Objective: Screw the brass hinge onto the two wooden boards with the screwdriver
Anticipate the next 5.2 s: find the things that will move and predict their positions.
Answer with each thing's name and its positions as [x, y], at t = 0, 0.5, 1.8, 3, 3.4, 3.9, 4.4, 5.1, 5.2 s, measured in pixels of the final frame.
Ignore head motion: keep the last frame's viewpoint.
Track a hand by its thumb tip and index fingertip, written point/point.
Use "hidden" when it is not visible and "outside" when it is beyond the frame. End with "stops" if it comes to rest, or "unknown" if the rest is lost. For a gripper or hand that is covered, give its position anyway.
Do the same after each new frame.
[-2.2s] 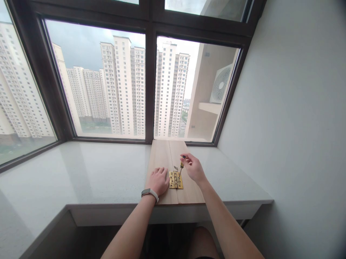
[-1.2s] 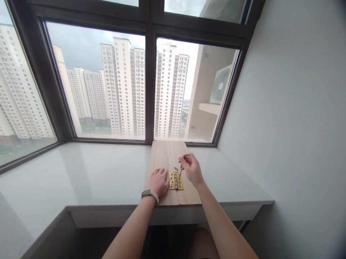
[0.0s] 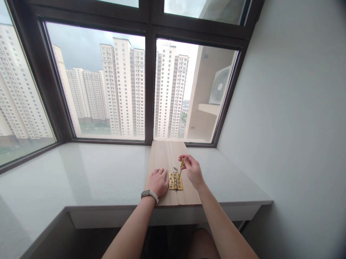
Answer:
left hand: [169, 177]/[169, 171] [169, 176]/[168, 170] [183, 163]/[186, 159] [187, 163]/[192, 159] [190, 164]/[192, 161] [191, 166]/[193, 161] stops
right hand: [184, 157]/[180, 158] [181, 160]/[183, 159] [173, 188]/[178, 179] [174, 188]/[178, 178] [175, 188]/[178, 178] [175, 187]/[178, 177] stops

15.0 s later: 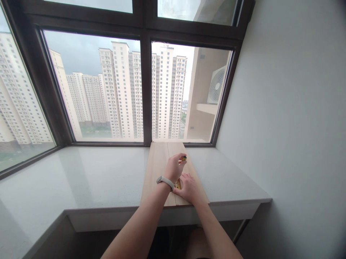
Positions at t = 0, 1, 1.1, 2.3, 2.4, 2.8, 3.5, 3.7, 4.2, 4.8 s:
yellow and black screwdriver: [182, 161] [158, 164] [158, 164] [157, 165] [157, 165] [157, 165] [159, 165] [159, 166] [164, 165] [167, 166]
left hand: [186, 161]/[188, 156] [160, 161]/[160, 157] [160, 161]/[160, 157] [159, 161]/[158, 157] [159, 162]/[158, 157] [159, 162]/[158, 158] [162, 162]/[161, 157] [161, 162]/[160, 157] [166, 162]/[166, 157] [169, 163]/[170, 157]
right hand: [172, 189]/[176, 180] [177, 173]/[174, 173] [177, 173]/[174, 174] [171, 179]/[169, 181] stops

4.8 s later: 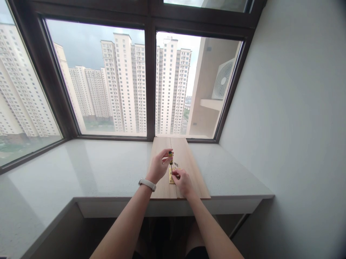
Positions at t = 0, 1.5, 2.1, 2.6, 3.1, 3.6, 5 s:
left hand: [173, 157]/[174, 151] [173, 157]/[176, 152] [175, 157]/[177, 152] [177, 158]/[178, 153] [178, 159]/[181, 154] [178, 159]/[181, 154] [172, 160]/[172, 152]
right hand: [173, 175]/[171, 174] [173, 174]/[171, 175] [173, 175]/[172, 177] [172, 175]/[173, 177] [173, 175]/[172, 176] [172, 175]/[172, 176] [174, 160]/[176, 148]

